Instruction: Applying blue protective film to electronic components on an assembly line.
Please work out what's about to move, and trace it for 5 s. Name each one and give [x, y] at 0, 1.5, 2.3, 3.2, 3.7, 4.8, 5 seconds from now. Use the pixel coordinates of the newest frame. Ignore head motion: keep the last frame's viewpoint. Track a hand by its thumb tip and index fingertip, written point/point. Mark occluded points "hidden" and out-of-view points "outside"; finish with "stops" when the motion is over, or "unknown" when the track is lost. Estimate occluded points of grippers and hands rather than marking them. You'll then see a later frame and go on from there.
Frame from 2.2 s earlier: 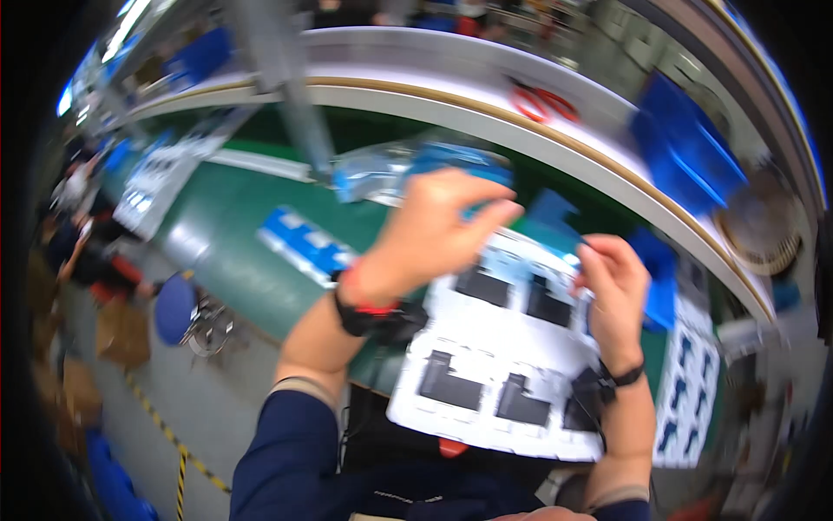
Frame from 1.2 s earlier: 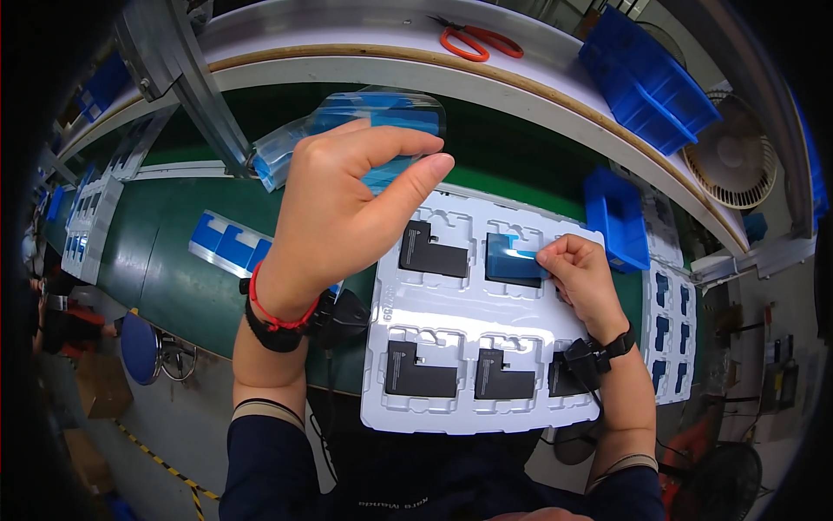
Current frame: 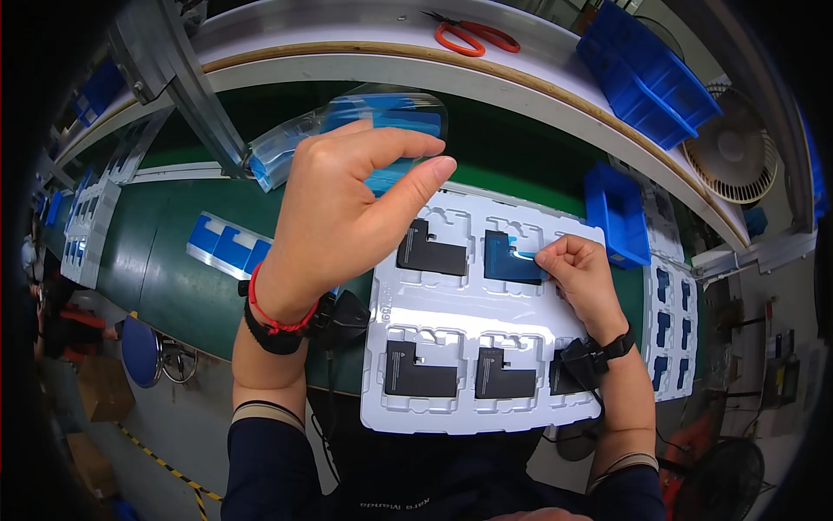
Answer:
clear backing strip with blue films: [387, 115] [407, 121] [523, 194] [447, 131] [454, 162] [259, 71] [255, 73]
blue protective film piece: [513, 258] [520, 283] stops
blue protective film piece: hidden hidden hidden [536, 219] [512, 206] [410, 239] [407, 244]
left hand: [436, 169]/[432, 146] [480, 190]/[501, 169] [513, 214]/[505, 211] [477, 204]/[460, 168] [457, 203]/[454, 200] [328, 84]/[317, 65] [334, 83]/[321, 63]
right hand: [539, 258]/[541, 263] [545, 193]/[559, 147] [542, 208]/[544, 189] [519, 220]/[535, 190] [497, 222]/[511, 179] [479, 243]/[489, 250] [476, 247]/[487, 252]

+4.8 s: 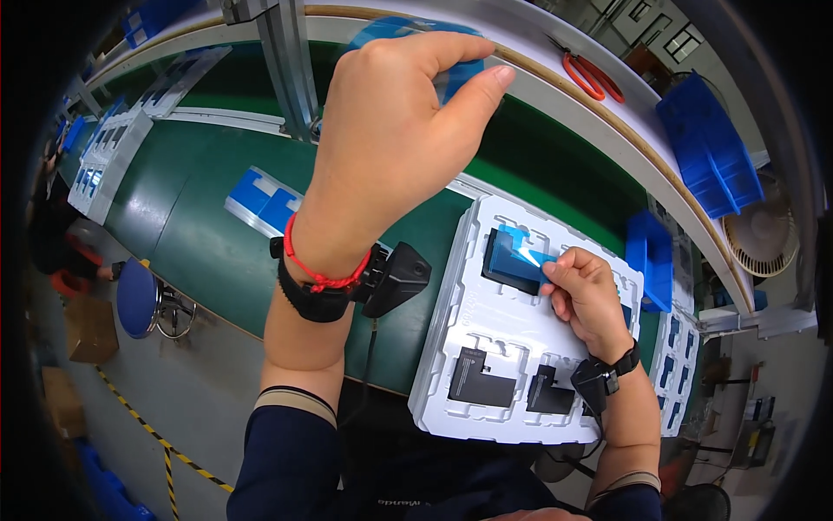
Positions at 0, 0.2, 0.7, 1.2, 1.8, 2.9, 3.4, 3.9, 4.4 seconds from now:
clear backing strip with blue films: [416, 33] [413, 32] [414, 35] [413, 36] [425, 36] [607, 230] [584, 265] [539, 164] [582, 235]
blue protective film piece: [519, 255] [516, 259] [515, 260] [514, 261] [512, 263] hidden [567, 292] stops
blue protective film piece: hidden hidden hidden hidden hidden hidden [597, 274] [677, 265] [585, 268]
left hand: [497, 81]/[478, 54] [509, 85]/[488, 56] [519, 96]/[501, 67] [521, 98]/[506, 68] [525, 98]/[508, 70] [572, 267]/[615, 214] [565, 271]/[590, 253] [556, 204]/[528, 199] [563, 274]/[561, 254]
right hand: [548, 266]/[556, 274] [544, 269]/[554, 276] [543, 270]/[552, 278] [543, 272]/[552, 280] [537, 276]/[543, 285] [593, 281]/[634, 234] [597, 282]/[613, 271] [670, 278]/[687, 270] [583, 283]/[631, 232]

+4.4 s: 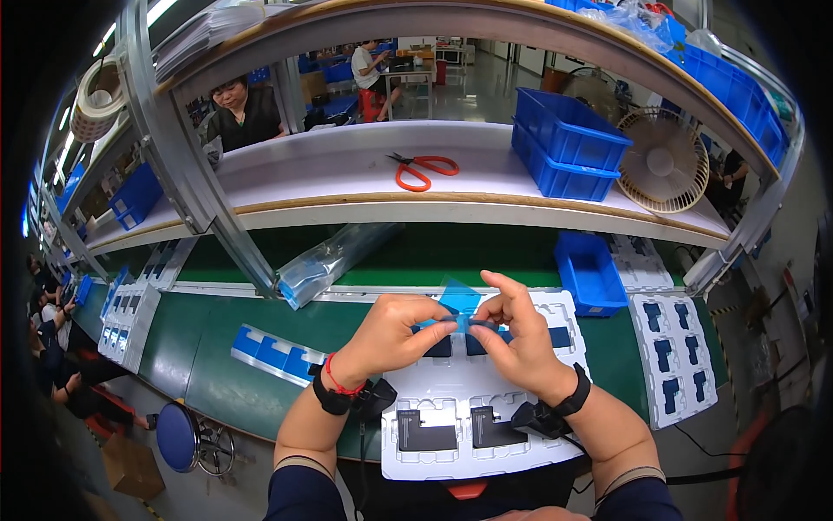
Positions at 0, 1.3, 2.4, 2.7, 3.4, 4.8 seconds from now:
clear backing strip with blue films: [456, 298] [425, 273] [426, 272] [427, 272] [433, 279] [469, 289]
blue protective film piece: [466, 322] [564, 421] [562, 420] [561, 421] [555, 412] [555, 412]
left hand: [450, 334]/[447, 320] [417, 301]/[430, 283] unknown
right hand: [476, 333]/[483, 276] [583, 416]/[587, 418] [580, 417]/[584, 419] [578, 420]/[584, 422] [569, 347]/[582, 335] [530, 291]/[524, 299]

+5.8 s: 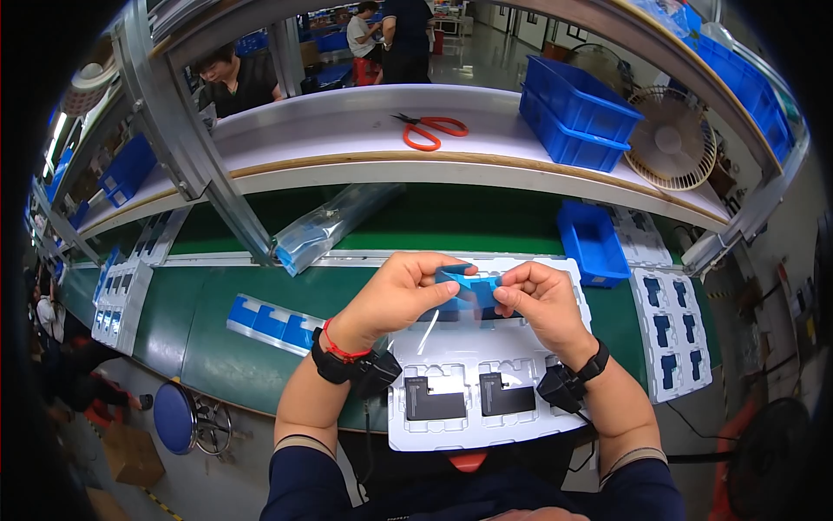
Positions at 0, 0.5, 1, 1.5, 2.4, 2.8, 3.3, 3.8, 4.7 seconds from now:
clear backing strip with blue films: [442, 297] [417, 304] [406, 307] [406, 307] [408, 307] [409, 305] [409, 310] [407, 311] hidden
blue protective film piece: [471, 287] [527, 328] [509, 398] [508, 396] [508, 397] [506, 397] [506, 397] [506, 396] [505, 403]
left hand: [458, 289]/[473, 272] [426, 262]/[431, 216] [430, 261]/[437, 225] [434, 263]/[440, 227] [441, 268]/[446, 234] stops
right hand: [499, 293]/[500, 283] [556, 324]/[563, 326] [540, 398]/[548, 403] [537, 397]/[546, 403] [536, 399]/[545, 407] [534, 399]/[543, 407] [533, 403]/[538, 376] [535, 409]/[535, 382] [537, 409]/[540, 409]

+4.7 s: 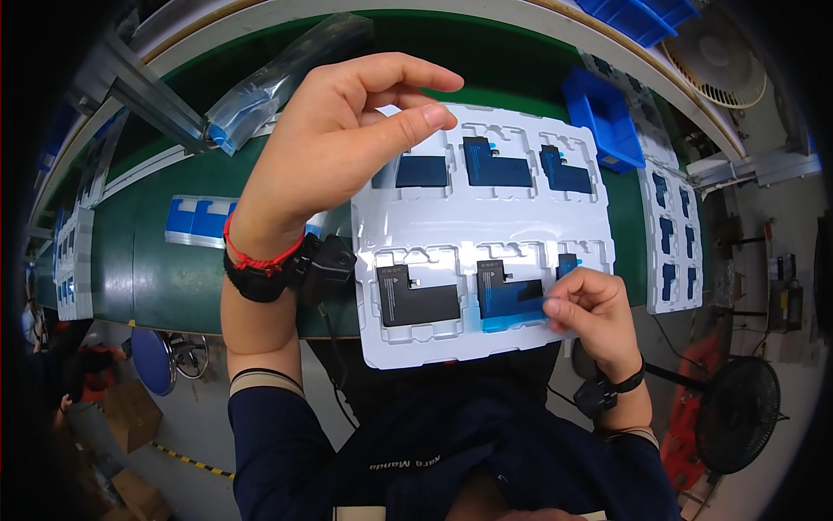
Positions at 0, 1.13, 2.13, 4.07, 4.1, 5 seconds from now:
clear backing strip with blue films: [204, 221] [204, 221] [204, 221] [204, 221] [204, 221] [215, 249]
right hand: [548, 312]/[552, 311] [538, 292]/[544, 296] [540, 283]/[564, 244] [561, 294]/[559, 291] [559, 294]/[557, 291] [577, 381]/[565, 353]

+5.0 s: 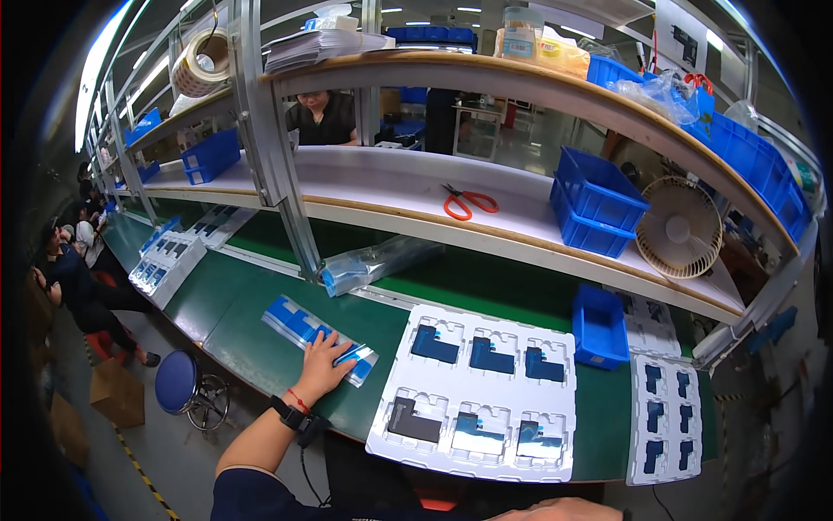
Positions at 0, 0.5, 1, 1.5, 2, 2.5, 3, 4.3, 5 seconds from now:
clear backing strip with blue films: [315, 336] [295, 295] [404, 323] [435, 311] [438, 300] [432, 291] [401, 268] [420, 276] [317, 221]
blue protective film piece: hidden hidden hidden hidden hidden [474, 347] [505, 333] [476, 344] [487, 333]
left hand: [355, 366]/[349, 345] [312, 305]/[306, 291] [443, 342]/[462, 335] [450, 332]/[460, 309] [458, 352]/[472, 314] [467, 364]/[481, 332] [453, 321]/[444, 325] [456, 345]/[453, 341] [372, 363]/[399, 333]
right hand: outside/[535, 513] [491, 454]/[485, 430] [467, 358]/[477, 315] [503, 347]/[495, 335] [501, 354]/[488, 329] [487, 360]/[491, 351] [519, 343]/[525, 339] [491, 353]/[500, 345] [507, 347]/[514, 347]

